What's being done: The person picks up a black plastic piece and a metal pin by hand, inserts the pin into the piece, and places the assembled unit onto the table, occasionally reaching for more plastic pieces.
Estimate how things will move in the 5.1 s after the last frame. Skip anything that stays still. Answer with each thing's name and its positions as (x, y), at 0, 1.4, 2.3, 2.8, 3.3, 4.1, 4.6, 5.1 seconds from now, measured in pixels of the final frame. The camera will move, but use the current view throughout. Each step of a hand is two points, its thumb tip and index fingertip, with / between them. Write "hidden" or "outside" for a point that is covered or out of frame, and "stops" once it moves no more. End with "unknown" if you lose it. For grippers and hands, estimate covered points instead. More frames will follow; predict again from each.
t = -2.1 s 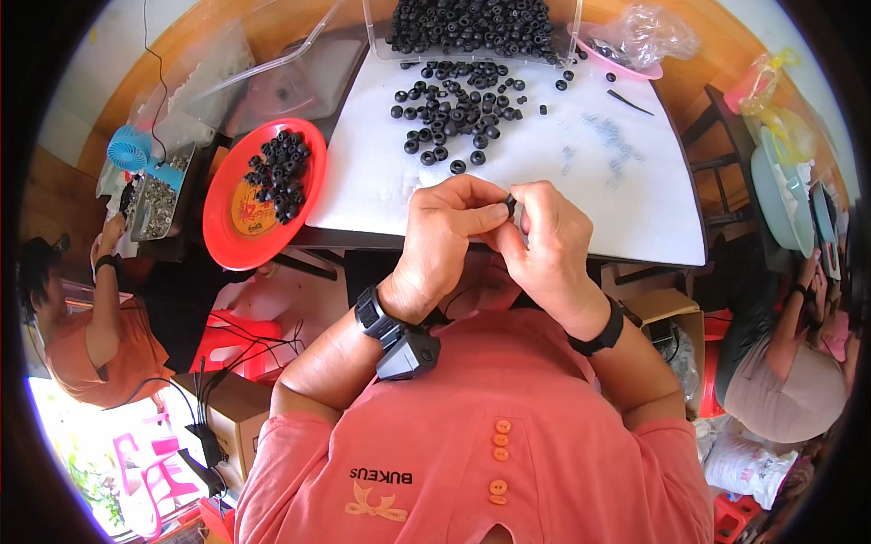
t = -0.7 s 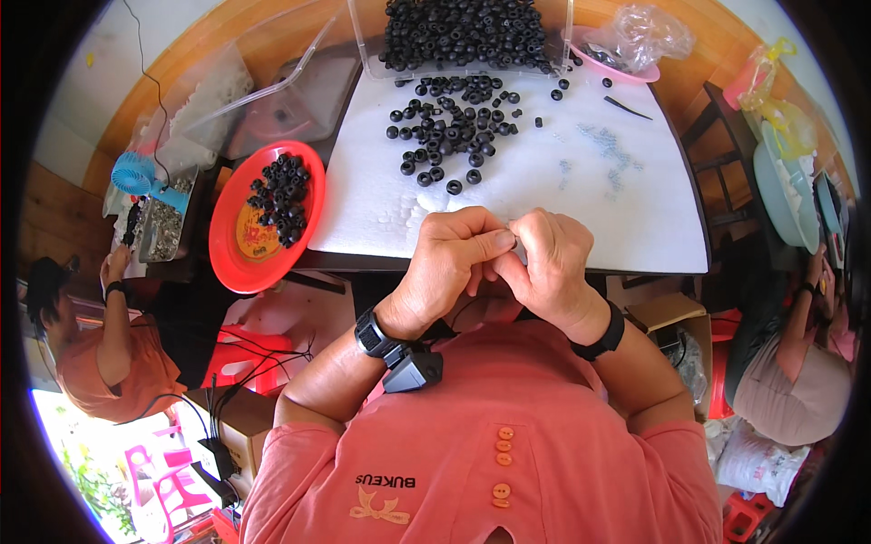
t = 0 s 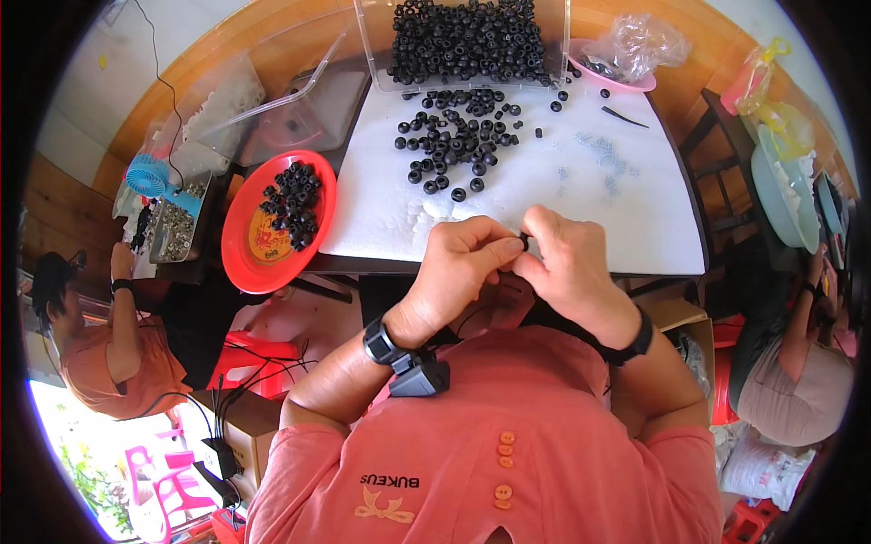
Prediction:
round black plastic piece: (524, 242) hidden hidden hidden (545, 239) (533, 236) (525, 235) hidden
left hand: (511, 243)/(512, 245) (542, 250)/(542, 244) (545, 246)/(542, 242) (548, 251)/(549, 244) (535, 239)/(541, 235) (537, 247)/(539, 242) (526, 246)/(522, 235) (368, 202)/(362, 188)
right hand: (514, 249)/(537, 236) (564, 242)/(564, 240) (553, 244)/(563, 242) (565, 244)/(567, 241) (554, 241)/(561, 237) (559, 240)/(563, 242) (566, 240)/(573, 240) (604, 527)/(546, 508)

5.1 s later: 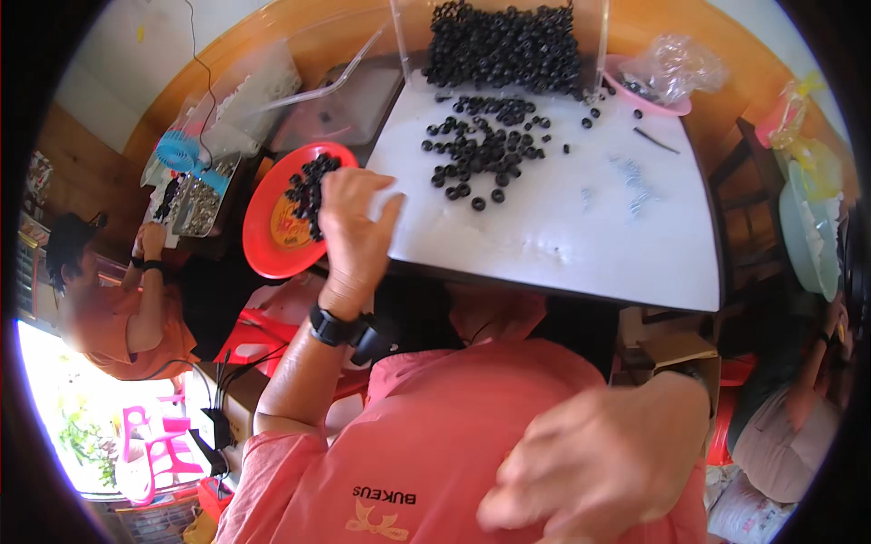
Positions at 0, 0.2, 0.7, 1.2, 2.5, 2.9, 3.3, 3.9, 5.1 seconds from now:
small springy metal pin: hidden hidden hidden (576, 235) (562, 244) stops
left hand: (392, 199)/(387, 185) (504, 216)/(508, 193) (572, 206)/(570, 201) (571, 222)/(570, 236) (500, 133)/(458, 96) (517, 150)/(498, 117) (556, 153)/(549, 114) (544, 169)/(545, 159) (468, 216)/(479, 202)
right hand: outside/(512, 526) outside (696, 355)/(682, 310) (584, 242)/(583, 222) (563, 252)/(570, 245) (562, 254)/(570, 247) (561, 251)/(569, 246) (561, 250)/(568, 244) (568, 244)/(574, 239)

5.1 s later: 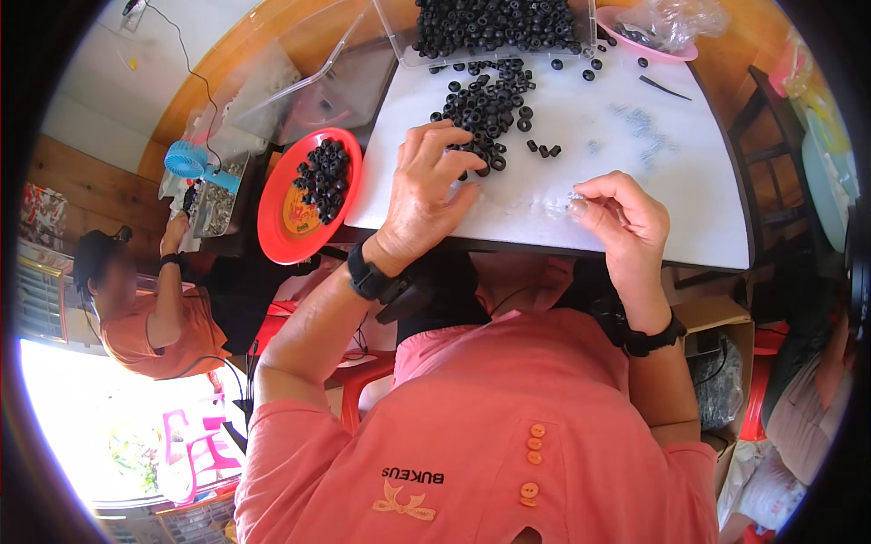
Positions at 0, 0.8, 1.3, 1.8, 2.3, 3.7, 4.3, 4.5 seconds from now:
round black plastic piece: hidden (448, 158) (516, 196) (526, 209) (523, 207) (516, 210) stops
small springy metal pin: (573, 197) (575, 197) (559, 197) (531, 204) hidden hidden hidden hidden
left hand: (471, 183)/(479, 167) (441, 169)/(450, 149) (517, 210)/(526, 188) (526, 225)/(528, 205) (517, 219)/(526, 207) (512, 219)/(521, 206) (507, 215)/(517, 203) (506, 212)/(517, 200)
right hand: (576, 202)/(582, 195) (578, 201)/(583, 195) (561, 203)/(566, 192) (538, 207)/(536, 196) (573, 182)/(566, 167) (591, 189)/(584, 184) (586, 185)/(584, 183) (586, 183)/(589, 185)

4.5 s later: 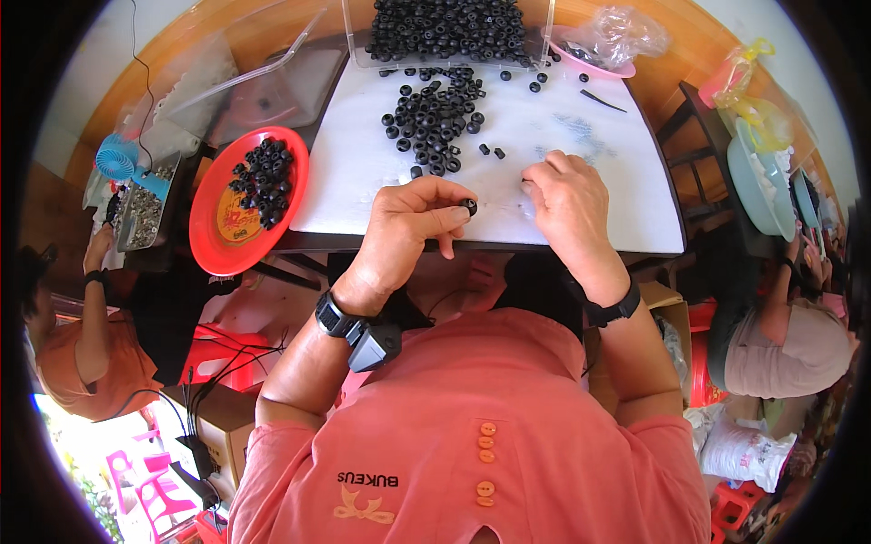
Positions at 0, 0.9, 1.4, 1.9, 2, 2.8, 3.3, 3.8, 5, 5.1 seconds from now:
round black plastic piece: (468, 207) (489, 192) (486, 195) (488, 200) (490, 201) (487, 204) (491, 207) hidden hidden hidden
small black plastic plunger: hidden (490, 180) (487, 185) (493, 194) (495, 194) (495, 196) (495, 197) hidden hidden hidden
left hand: (463, 212)/(471, 201) (481, 194)/(487, 187) (483, 196)/(486, 190) unknown
right hand: (531, 185)/(534, 186) (499, 180)/(504, 175) (494, 187)/(497, 185) (508, 199)/(503, 191) (509, 201)/(504, 192) (484, 214)/(495, 199) (485, 219)/(501, 202) (485, 217)/(503, 216) (560, 193)/(566, 196) (555, 193)/(560, 194)

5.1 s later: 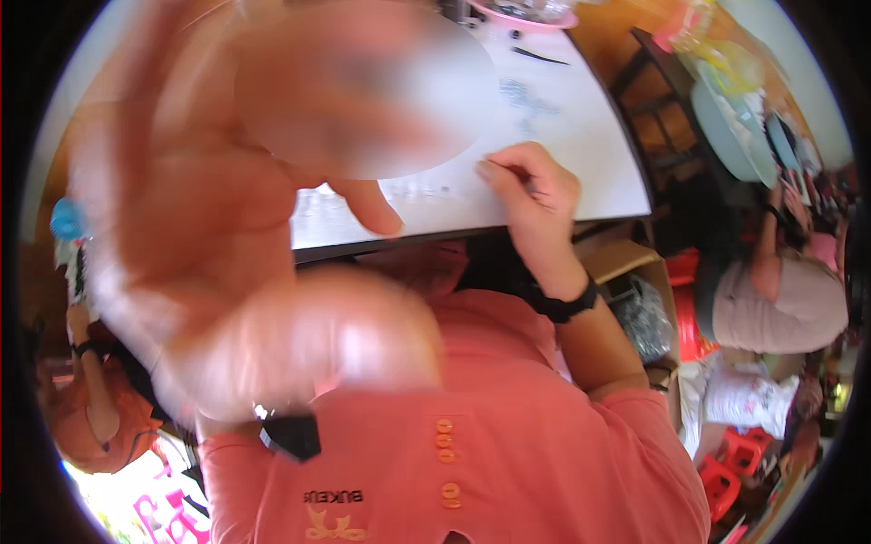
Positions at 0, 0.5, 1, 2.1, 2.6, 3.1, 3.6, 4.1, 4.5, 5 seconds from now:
round black plastic piece: (323, 177) (323, 177) (323, 177) (323, 177) (323, 177) (323, 177) (328, 188) (333, 199) (363, 197) (376, 193)
small springy metal pin: hidden hidden hidden hidden (479, 159) (449, 180) (418, 204) (399, 203) (364, 196) (382, 189)
right hand: (482, 165)/(488, 165) (471, 174)/(483, 175) (473, 178)/(487, 181) (471, 182)/(479, 181) (482, 178)/(485, 163) (430, 217)/(428, 208) (432, 204)/(430, 199) (412, 204)/(410, 195) (377, 199)/(378, 194) (396, 191)/(396, 184)

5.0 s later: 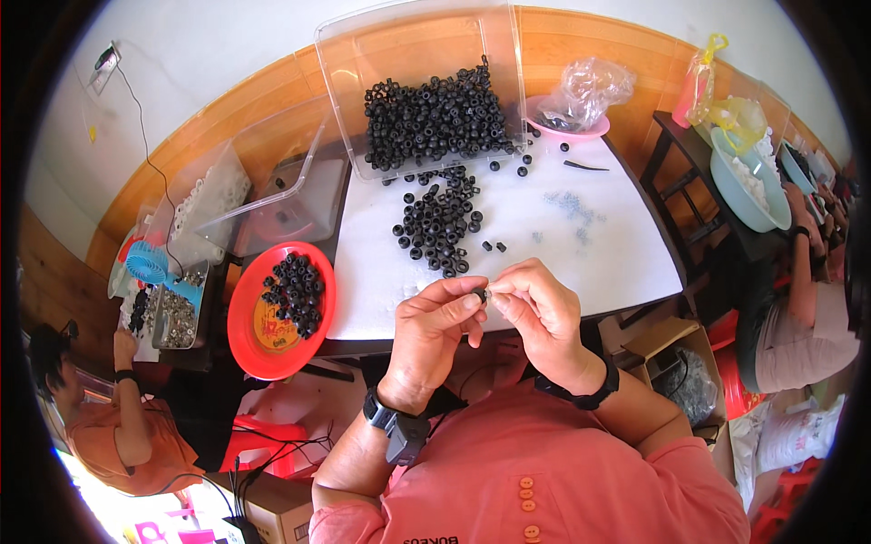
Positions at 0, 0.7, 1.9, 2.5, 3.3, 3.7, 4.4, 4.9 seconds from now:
small black plastic plunger: (501, 246) (501, 246) (501, 246) hidden hidden hidden (493, 280) (488, 281)
left hand: (471, 296)/(481, 280) (493, 313)/(494, 297) (488, 312)/(490, 300) (469, 302)/(478, 289) (466, 304)/(474, 290) (484, 294)/(492, 279) (479, 294)/(487, 281) (478, 293)/(484, 282)
right hand: (499, 294)/(500, 289) (502, 303)/(503, 297) (504, 306)/(502, 300) (513, 251)/(511, 243) (534, 276)/(534, 271) (531, 278)/(529, 275) (499, 281)/(500, 273) (491, 283)/(489, 278)

